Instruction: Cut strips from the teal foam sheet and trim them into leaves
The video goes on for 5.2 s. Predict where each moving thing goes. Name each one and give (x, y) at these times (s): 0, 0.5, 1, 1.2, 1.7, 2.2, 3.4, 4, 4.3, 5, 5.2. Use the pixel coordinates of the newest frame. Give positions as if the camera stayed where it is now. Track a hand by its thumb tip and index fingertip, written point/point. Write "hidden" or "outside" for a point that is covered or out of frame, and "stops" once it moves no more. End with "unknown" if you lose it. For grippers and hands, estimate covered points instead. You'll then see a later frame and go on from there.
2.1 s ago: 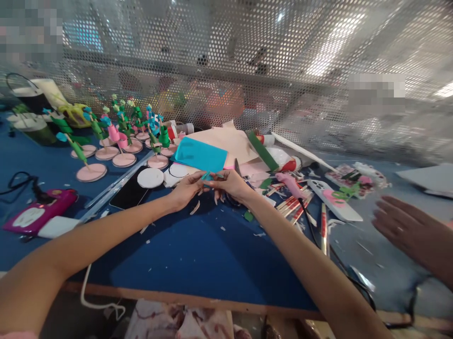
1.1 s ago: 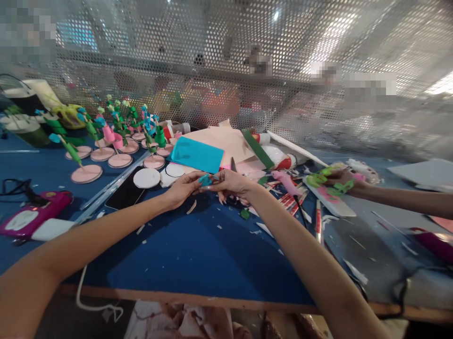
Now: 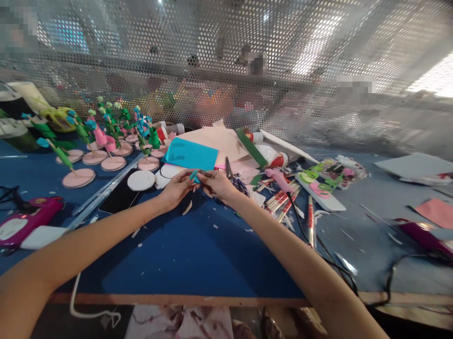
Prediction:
left hand: (196, 178)/(198, 173) (199, 177)/(199, 175) (200, 182)/(198, 178) (199, 180)/(198, 174) (200, 184)/(198, 176) (195, 174)/(192, 171) (201, 172)/(190, 184) (202, 170)/(187, 182) (202, 171)/(189, 183) (198, 172)/(188, 183) (197, 172)/(188, 183)
right hand: (193, 174)/(193, 180) (190, 176)/(195, 183) (191, 173)/(198, 183) (192, 170)/(194, 181) (195, 169)/(199, 181) (194, 174)/(202, 182) (191, 194)/(194, 183) (190, 193)/(195, 177) (193, 189)/(196, 179) (201, 166)/(205, 181) (199, 167)/(205, 181)

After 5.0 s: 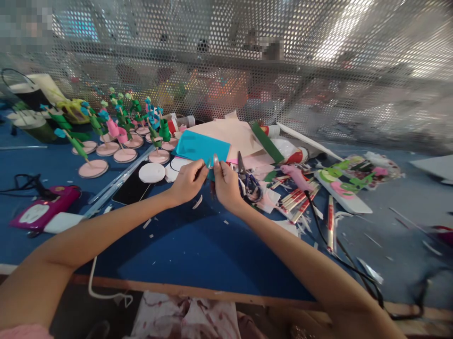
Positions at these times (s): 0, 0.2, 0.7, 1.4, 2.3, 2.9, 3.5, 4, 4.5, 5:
left hand: (210, 166)/(199, 177) (209, 166)/(199, 177) (206, 167)/(198, 176) (204, 170)/(203, 180) (195, 164)/(197, 167) (210, 166)/(204, 177) (208, 167)/(206, 180) (206, 172)/(204, 184) stops
right hand: (213, 159)/(217, 176) (212, 161)/(217, 176) (207, 166)/(209, 179) (203, 167)/(205, 177) (215, 159)/(219, 175) (217, 165)/(213, 178) (219, 170)/(211, 180) (217, 171)/(211, 180) stops

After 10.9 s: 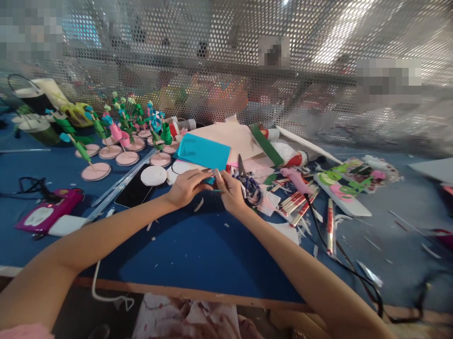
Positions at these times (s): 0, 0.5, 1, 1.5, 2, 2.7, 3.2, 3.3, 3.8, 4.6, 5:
left hand: (211, 187)/(214, 175) (212, 192)/(207, 173) (211, 191)/(208, 174) (208, 182)/(212, 175) (211, 182)/(216, 171) (213, 184)/(219, 171) (212, 184)/(215, 185) (210, 183)/(212, 188) (207, 182)/(208, 188) (212, 193)/(216, 181) (212, 184)/(216, 176)
right hand: (217, 176)/(216, 186) (213, 176)/(216, 187) (214, 176)/(214, 186) (218, 177)/(219, 185) (216, 179)/(217, 187) (218, 179)/(222, 192) (223, 182)/(219, 190) (221, 182)/(218, 189) (218, 182)/(221, 192) (216, 191)/(213, 191) (223, 176)/(220, 180)

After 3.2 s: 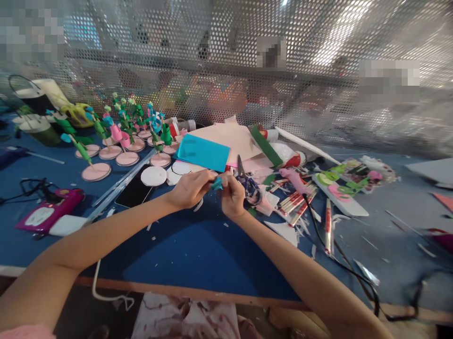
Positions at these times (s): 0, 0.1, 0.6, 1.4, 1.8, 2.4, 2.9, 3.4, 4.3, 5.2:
small teal foam piece: (217, 184) (214, 183) (212, 181) (213, 185) (215, 179) (213, 181) (208, 180) (207, 182) (209, 179) (200, 168)
left hand: (212, 185)/(214, 185) (210, 184)/(212, 188) (207, 182)/(208, 188) (212, 193)/(215, 181) (212, 184)/(215, 176) (208, 186)/(203, 174) (208, 180)/(204, 189) (205, 180)/(203, 191) (211, 185)/(214, 174) (200, 162)/(202, 168)
right hand: (222, 182)/(219, 191) (221, 182)/(218, 189) (217, 182)/(220, 193) (216, 191)/(213, 191) (223, 176)/(220, 180) (217, 178)/(222, 188) (214, 182)/(216, 190) (212, 182)/(216, 194) (221, 180)/(213, 183) (229, 176)/(221, 183)

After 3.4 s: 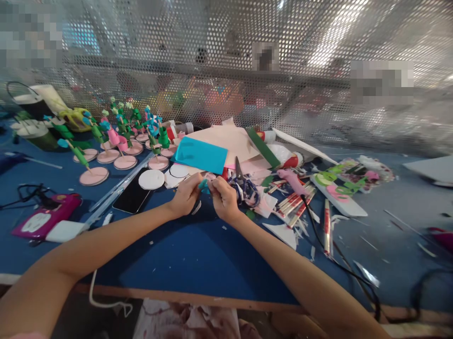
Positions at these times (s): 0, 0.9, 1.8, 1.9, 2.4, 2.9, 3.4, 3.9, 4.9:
small teal foam piece: (204, 185) (207, 182) (197, 171) (199, 172) (205, 170) (211, 188) (198, 179) hidden hidden
folded teal foam sheet: (201, 155) (201, 155) (201, 155) (201, 155) (201, 155) (201, 155) (198, 155) (223, 135) (206, 149)
left hand: (202, 183)/(200, 194) (208, 188)/(211, 176) (197, 165)/(200, 170) (199, 169)/(201, 175) (202, 170)/(203, 148) (217, 213)/(224, 208) (215, 205)/(216, 196) (215, 204)/(217, 190) (185, 157)/(188, 153)
right hand: (209, 185)/(213, 196) (218, 183)/(210, 185) (226, 178)/(218, 186) (223, 180)/(217, 188) (247, 212)/(235, 214) (215, 223)/(224, 229) (217, 176)/(210, 154) (233, 149)/(234, 150) (229, 179)/(235, 180)

